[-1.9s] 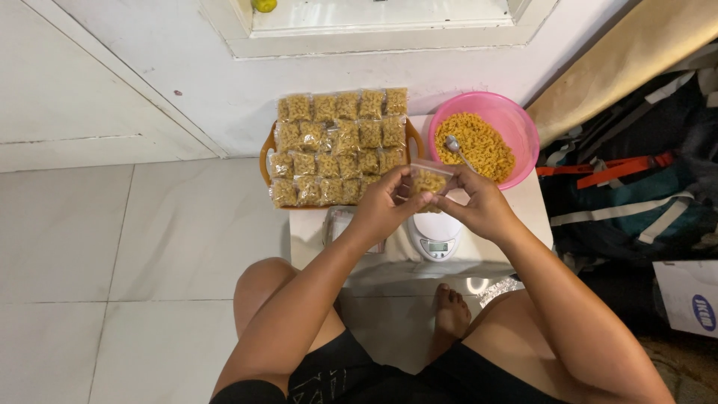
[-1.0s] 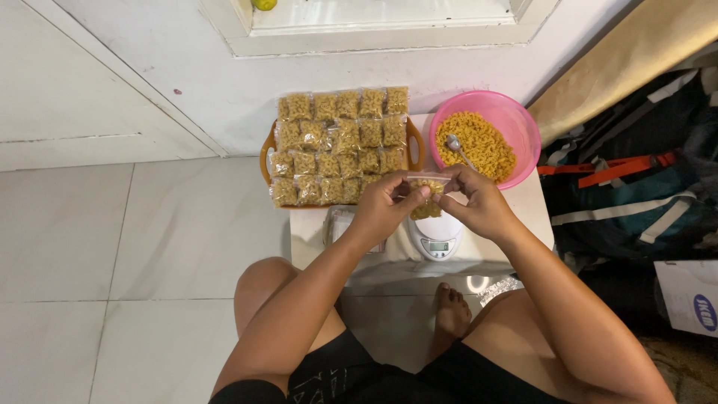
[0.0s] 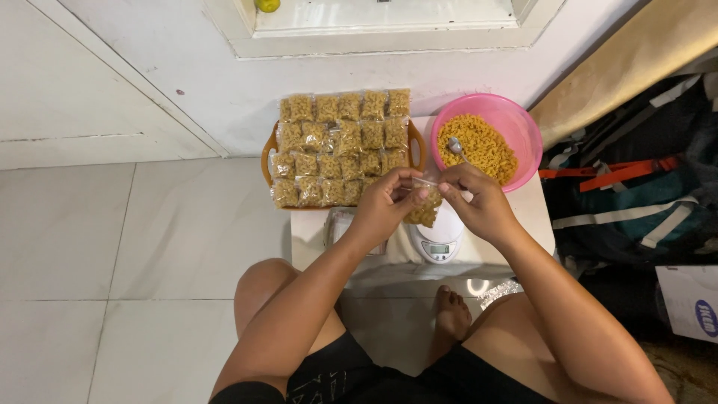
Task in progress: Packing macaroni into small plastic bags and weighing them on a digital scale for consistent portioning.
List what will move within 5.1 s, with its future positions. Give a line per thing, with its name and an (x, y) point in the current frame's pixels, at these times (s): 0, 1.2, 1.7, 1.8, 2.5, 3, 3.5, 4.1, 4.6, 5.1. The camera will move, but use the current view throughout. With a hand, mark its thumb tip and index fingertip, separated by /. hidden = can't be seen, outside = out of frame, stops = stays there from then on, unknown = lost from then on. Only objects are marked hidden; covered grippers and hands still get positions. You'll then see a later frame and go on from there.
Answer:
small clear bag filled with macaroni: (425, 204) (421, 184) (333, 108) (319, 112) (325, 136) (319, 129) (321, 132) (319, 134) (319, 134) (322, 139)
left hand: (430, 191)/(424, 172) (424, 189)/(407, 148) (331, 111)/(321, 87) (315, 112)/(308, 90) (320, 137)/(319, 120) (345, 150)/(356, 130) (342, 156)/(342, 146) (351, 154)/(358, 142) (350, 160)/(357, 135) (315, 152)/(317, 134)
right hand: (441, 185)/(436, 181) (432, 196)/(430, 166) (429, 191)/(435, 156) (432, 197)/(433, 159) (429, 200)/(424, 166) (429, 200)/(425, 167) (433, 199)/(429, 167) (432, 199)/(427, 169) (434, 199)/(430, 169) (445, 196)/(440, 164)

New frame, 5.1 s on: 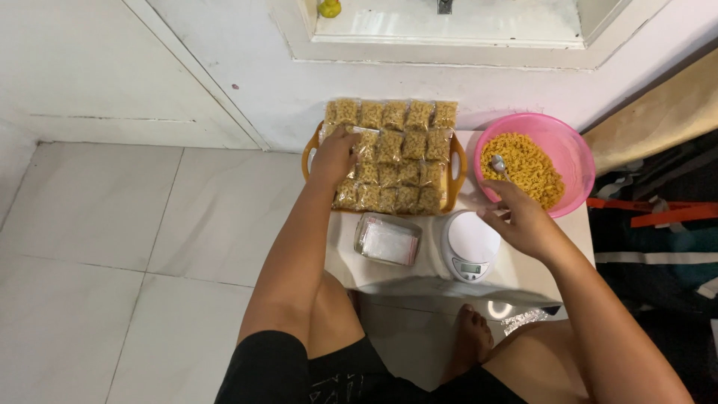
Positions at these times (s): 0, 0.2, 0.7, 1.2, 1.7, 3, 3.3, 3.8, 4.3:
small clear zip bag with red seal line: hidden hidden hidden (396, 240) (456, 228) (452, 213) (455, 222) (453, 210) (455, 224)
left hand: (355, 157)/(358, 140) (361, 160)/(365, 140) (394, 258)/(402, 235) (408, 227)/(405, 230) (451, 216)/(450, 221) (462, 237)/(464, 196) (458, 241)/(465, 205) (433, 231)/(438, 176) (453, 240)/(466, 207)
right hand: (485, 217)/(483, 183) (495, 214)/(496, 180) (515, 220)/(518, 189) (503, 223)/(508, 194) (466, 230)/(463, 218) (479, 228)/(467, 222) (464, 238)/(456, 231) (477, 243)/(470, 231) (459, 248)/(453, 235)

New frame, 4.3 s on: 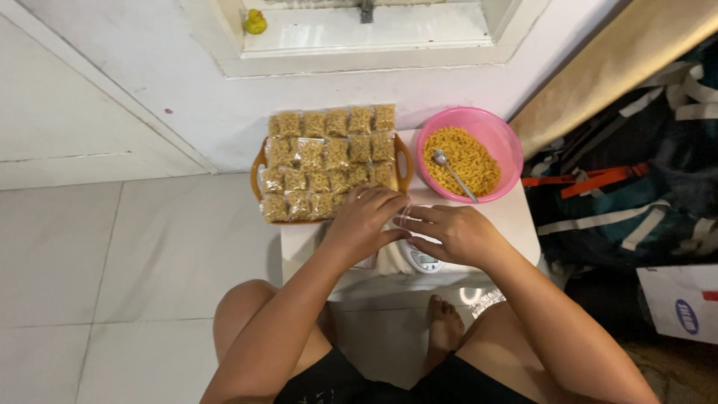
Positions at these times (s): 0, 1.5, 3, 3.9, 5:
small clear zip bag with red seal line: (403, 217) (369, 184) (375, 182) (378, 183) (383, 188)
long metal spoon: (453, 175) (472, 154) (484, 165) (510, 154) (494, 156)
left hand: (404, 233)/(411, 199) (387, 196)/(371, 161) (391, 199)/(377, 165) (394, 197)/(380, 166) (400, 203)/(386, 172)
right hand: (409, 238)/(402, 227) (486, 163)/(485, 162) (488, 168)/(488, 168) (531, 157)/(526, 156) (528, 157)/(522, 157)

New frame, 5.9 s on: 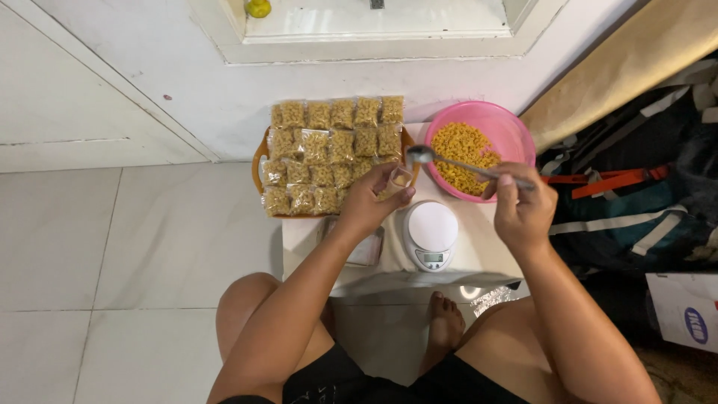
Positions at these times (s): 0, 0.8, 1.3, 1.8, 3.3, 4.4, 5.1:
long metal spoon: (462, 166) (494, 157) (496, 159) (498, 158) (495, 154) (487, 153) (473, 150)
right hand: (503, 171)/(489, 170) (523, 157)/(511, 158) (529, 156)/(518, 158) (532, 156)/(522, 157) (527, 149)/(516, 151) (517, 153)/(508, 154) (520, 147)/(507, 146)

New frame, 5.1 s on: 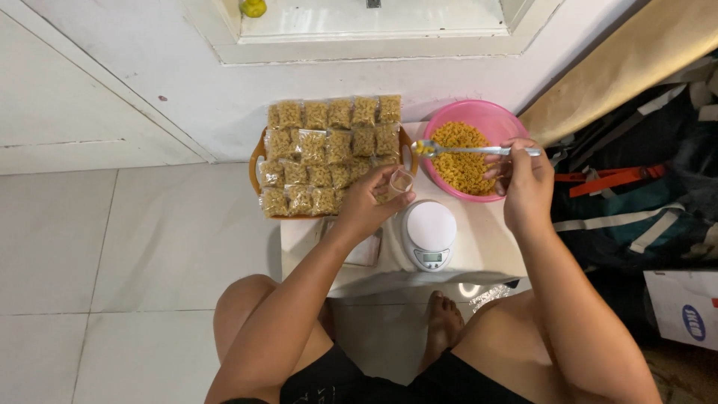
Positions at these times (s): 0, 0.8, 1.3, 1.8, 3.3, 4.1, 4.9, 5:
small clear zip bag with red seal line: (397, 183) (396, 182) (396, 182) (396, 182) (410, 160) (393, 148) (389, 152) (389, 153)
long metal spoon: (471, 150) (492, 150) (489, 155) (494, 156) (510, 142) (483, 152) (490, 151) (491, 150)
left hand: (414, 196)/(401, 168) (411, 197)/(396, 166) (413, 197)/(396, 168) (412, 196)/(398, 168) (434, 178)/(420, 143) (406, 164)/(397, 134) (401, 171)/(390, 139) (401, 172)/(390, 140)
right hand: (518, 147)/(505, 147) (523, 146)/(513, 148) (518, 150)/(505, 153) (528, 150)/(516, 153) (564, 143)/(551, 139) (511, 144)/(499, 147) (523, 145)/(508, 147) (526, 144)/(510, 146)

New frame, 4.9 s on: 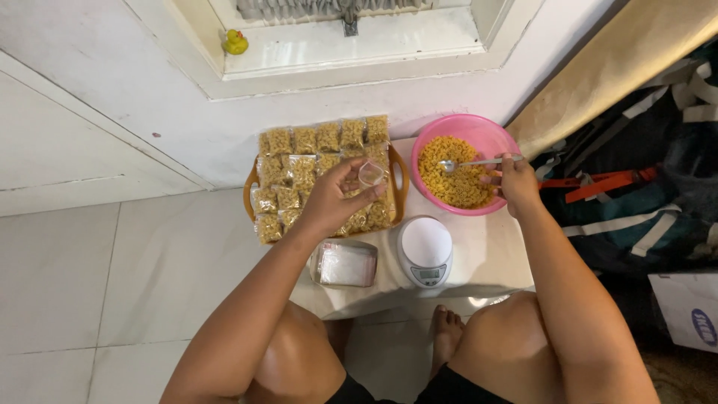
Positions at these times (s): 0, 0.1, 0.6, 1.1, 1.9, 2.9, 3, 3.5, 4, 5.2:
small clear zip bag with red seal line: (370, 175) (370, 176) (377, 190) (378, 187) (376, 185) (378, 189) (378, 189) (375, 188) (378, 188) (380, 190)
long metal spoon: (477, 163) (477, 162) (463, 150) (455, 150) (475, 164) (459, 151) (448, 154) (458, 150) (470, 165) (451, 162)
left hand: (382, 194)/(371, 163) (383, 194)/(371, 163) (392, 203)/(382, 172) (391, 204)/(377, 173) (389, 203)/(379, 175) (390, 205)/(380, 176) stops
right hand: (508, 155)/(494, 158) (511, 155)/(496, 157) (507, 143)/(489, 144) (500, 146)/(482, 146) (505, 156)/(492, 159) (504, 142)/(487, 144) (497, 145)/(481, 147) (499, 144)/(484, 145) (495, 156)/(484, 159) (498, 152)/(482, 155)

